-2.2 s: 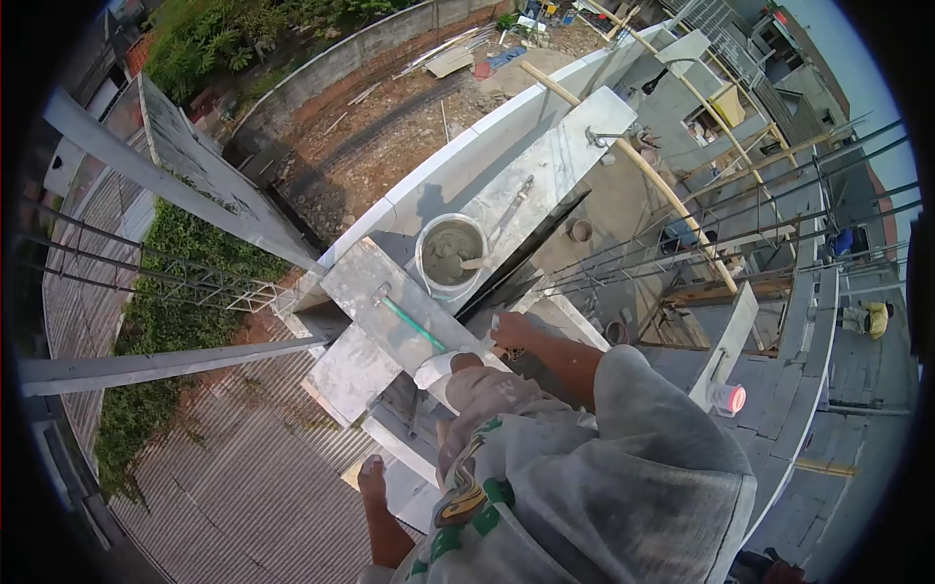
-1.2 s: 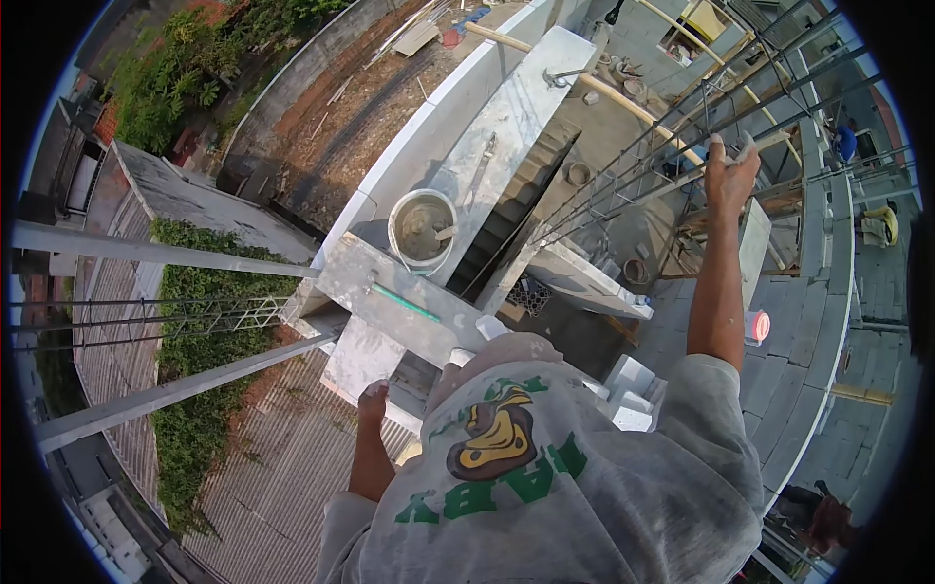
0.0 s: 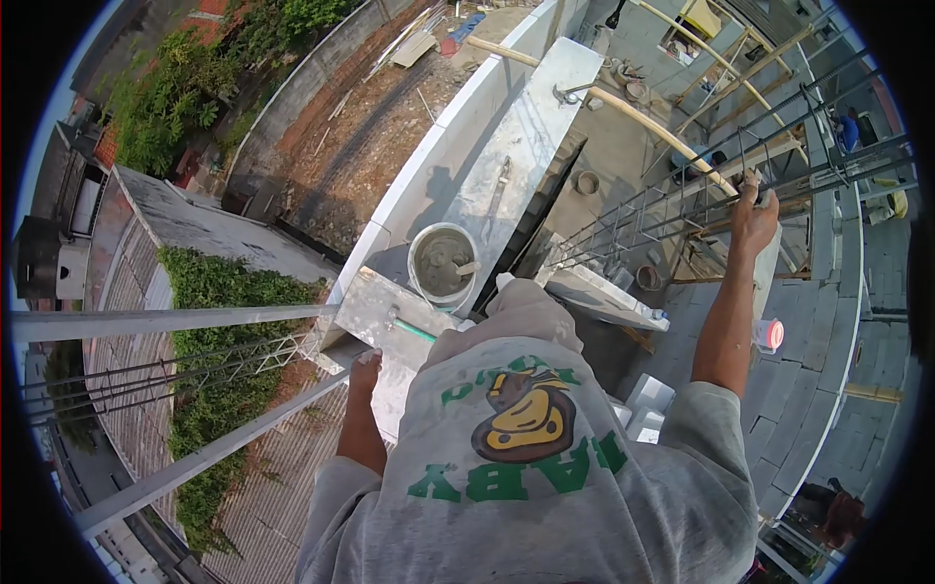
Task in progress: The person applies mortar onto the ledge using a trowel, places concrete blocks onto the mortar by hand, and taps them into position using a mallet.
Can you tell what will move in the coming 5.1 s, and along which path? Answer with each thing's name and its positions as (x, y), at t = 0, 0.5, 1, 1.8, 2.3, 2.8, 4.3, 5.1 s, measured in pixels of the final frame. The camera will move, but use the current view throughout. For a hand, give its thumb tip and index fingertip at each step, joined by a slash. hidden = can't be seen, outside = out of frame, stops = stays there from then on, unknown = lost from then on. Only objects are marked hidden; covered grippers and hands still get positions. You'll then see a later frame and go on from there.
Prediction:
hammer with rebar handle: (573, 89) (573, 89) (573, 89) (573, 89) (573, 89) (573, 89) (533, 318) (464, 430)
round silver tape measure: (571, 98) (571, 98) (571, 98) (571, 98) (571, 98) (571, 101) (549, 294) (513, 463)
left hand: (379, 350)/(381, 356) (391, 264)/(388, 268) (477, 72)/(468, 77) (573, 82)/(566, 68) (571, 105)/(572, 91) (573, 110)/(569, 96) (544, 296)/(539, 295) (506, 463)/(519, 458)
right hand: (753, 182)/(770, 190) (757, 190)/(759, 207) (759, 195)/(758, 202) (756, 203)/(755, 235) (743, 199)/(754, 223) (788, 230)/(804, 258) (499, 252)/(487, 289) (478, 445)/(474, 439)

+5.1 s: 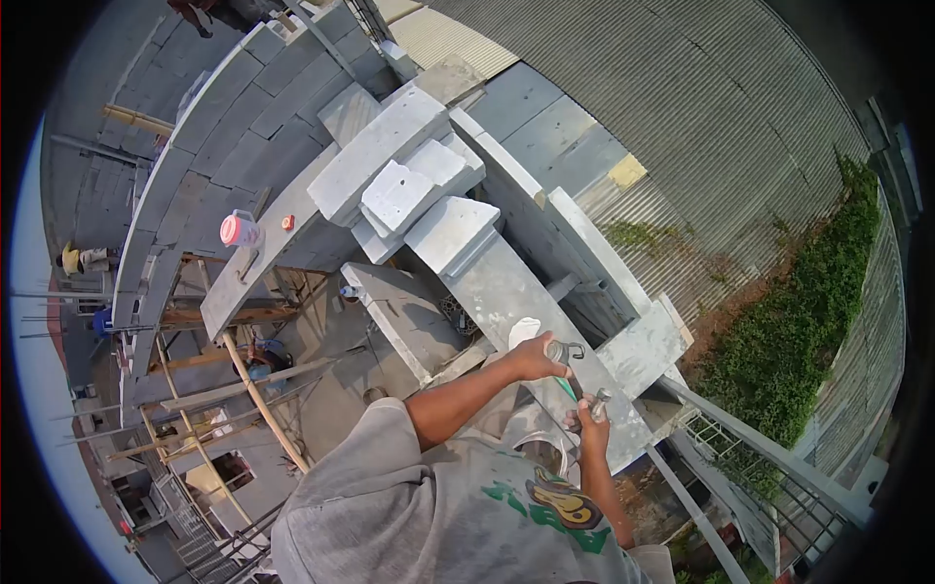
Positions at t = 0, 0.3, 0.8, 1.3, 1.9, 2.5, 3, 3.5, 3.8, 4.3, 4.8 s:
hammer with rebar handle: (587, 399) (613, 321) (455, 230) (398, 174) (386, 100) (300, 17) (232, 10) (220, 22) (221, 26) (231, 26) hidden
round silver tape measure: (557, 352) (468, 217) (486, 228) (434, 164) (396, 93) (319, 8) (240, 2) (214, 15) (214, 18) hidden hidden
left hand: (564, 371)/(548, 343) (497, 222)/(476, 218) (506, 246)/(474, 207) (445, 186)/(430, 133) (400, 109)/(386, 58) (315, 59)/(311, 61) (330, 55)/(331, 60) (317, 59)/(318, 68) (314, 62)/(315, 71) (317, 57)/(321, 66) (331, 43)/(337, 54)
right hand: (581, 402)/(583, 396) (618, 331)/(620, 330) (514, 219)/(508, 231) (442, 152)/(445, 160) (400, 92)/(412, 96) (318, 1)/(322, 9) outside/(242, 1) (213, 10)/(218, 11) (213, 13)/(220, 13) (216, 18)/(224, 18) (264, 35)/(273, 33)

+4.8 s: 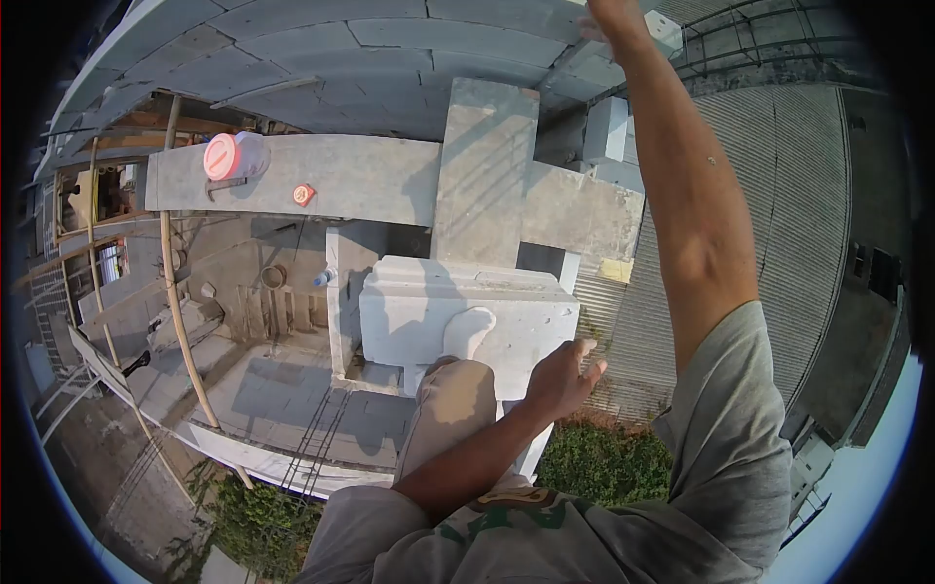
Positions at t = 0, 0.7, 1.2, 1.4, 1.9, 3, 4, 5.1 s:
left hand: (603, 366)/(587, 345) (576, 504)/(580, 484) (519, 535)/(517, 519) (529, 552)/(531, 537) (548, 555)/(552, 542) (479, 558)/(484, 545) (458, 569)/(451, 556) (514, 451)/(516, 440)
right hand: outside (568, 449)/(572, 447) (500, 534)/(494, 537) (494, 534)/(487, 534) (455, 550)/(446, 549) (447, 564)/(452, 558) (458, 579)/(454, 580) (478, 508)/(473, 506)

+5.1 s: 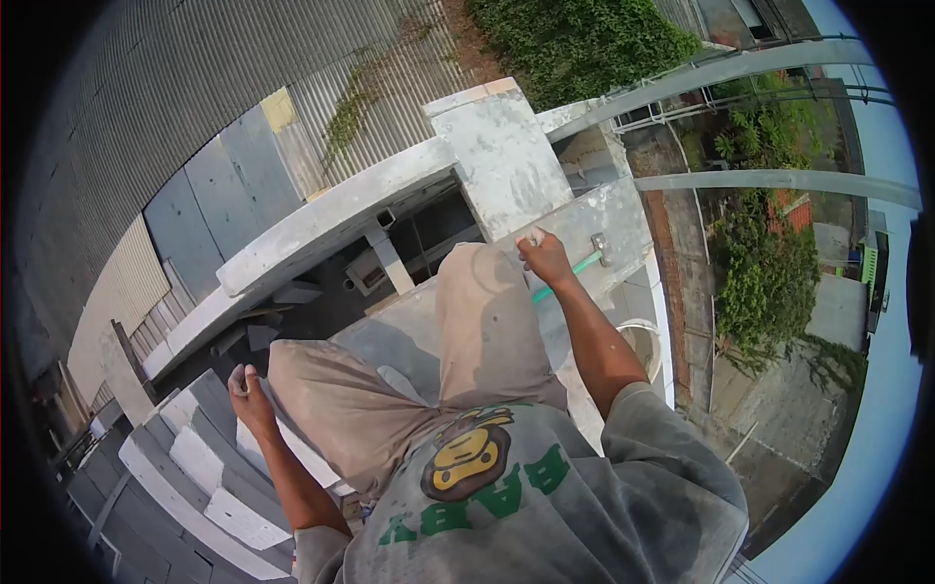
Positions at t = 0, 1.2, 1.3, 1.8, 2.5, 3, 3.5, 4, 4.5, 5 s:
left hand: (248, 368)/(240, 367) (235, 448)/(222, 456) (236, 482)/(228, 495) (250, 498)/(245, 513) (353, 535)/(363, 535) (300, 537)/(313, 524) (347, 530)/(357, 525) (298, 542)/(307, 538) (261, 529)/(273, 518) (292, 560)/(302, 553)
right hand: (518, 242)/(522, 249) (536, 185)/(541, 189) (514, 158)/(519, 160) (384, 174)/(394, 173) (380, 434)/(402, 412) (487, 532)/(488, 500) (443, 423)/(455, 378) (429, 564)/(428, 515) (437, 552)/(446, 502) (399, 539)/(409, 502)

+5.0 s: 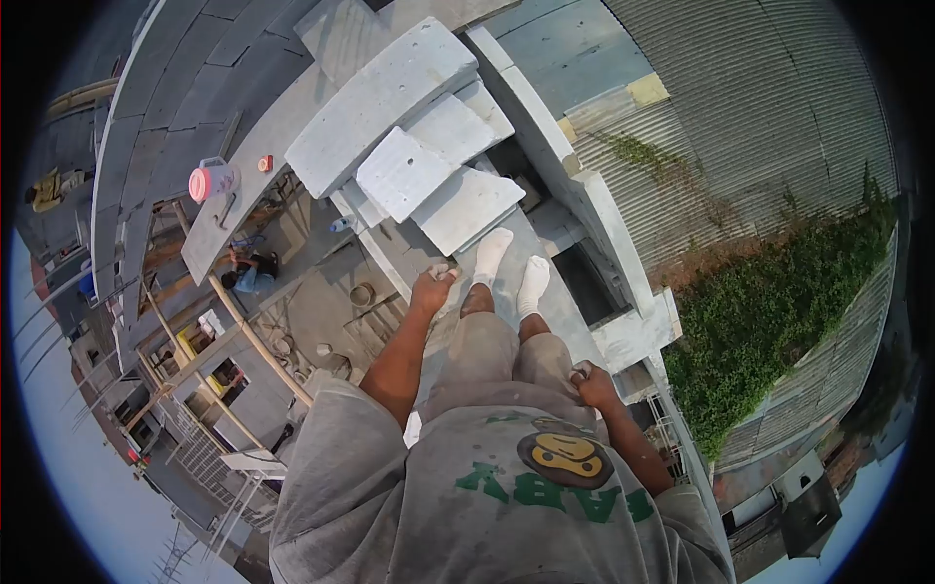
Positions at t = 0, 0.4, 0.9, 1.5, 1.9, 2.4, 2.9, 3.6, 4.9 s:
white block with angled broken end: (466, 207) (466, 207) (466, 207) (465, 207) (475, 243) (523, 269) (557, 272) (564, 271) (467, 207)
white rectangular block piece: (489, 228) (489, 228) (489, 228) (489, 228) (489, 228) (489, 228) (477, 204) (485, 216) (430, 304)
left hand: (455, 273)/(447, 271) (450, 310)/(445, 310) (446, 288)/(436, 291) (430, 220)/(434, 230) (433, 253)/(437, 269) (489, 249)/(481, 265) (467, 189)/(443, 182) (480, 208)/(461, 192) (432, 333)/(410, 310)
right hand: (572, 375)/(576, 371) (586, 356)/(592, 353) (590, 325)/(596, 324) (488, 188)/(504, 174) (507, 231)/(527, 226) (558, 286)/(573, 285) (586, 303)/(602, 300) (592, 303)/(608, 300) (496, 211)/(502, 190)

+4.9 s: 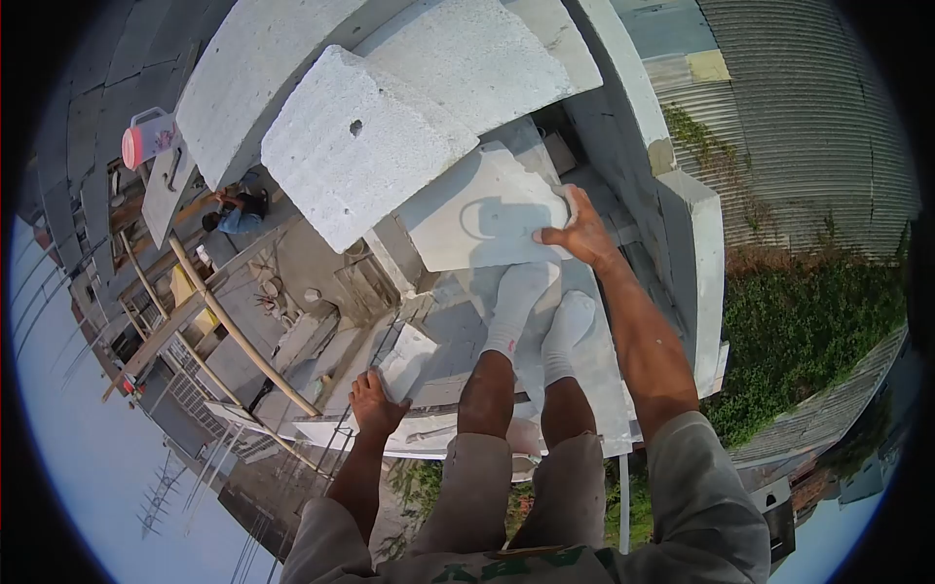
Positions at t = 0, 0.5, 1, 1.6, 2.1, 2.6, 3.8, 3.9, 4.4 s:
white block with angled broken end: (485, 212) (499, 206) (526, 187) (526, 187) (526, 187) (526, 187) hidden hidden hidden
white rectangular block piece: (406, 362) (470, 348) (581, 489) outside outside outside (709, 556) stops
left hand: (406, 406)/(373, 369) (445, 398)/(414, 351) (536, 527)/(491, 427) outside outside outside/(686, 576) (714, 562)/(726, 521) (720, 563)/(738, 523) (723, 562)/(744, 531)
right hand: (541, 237)/(556, 190) (566, 248)/(591, 212) (632, 457)/(633, 406) outside outside outside (552, 574)/(543, 558) (557, 583)/(551, 566) outside

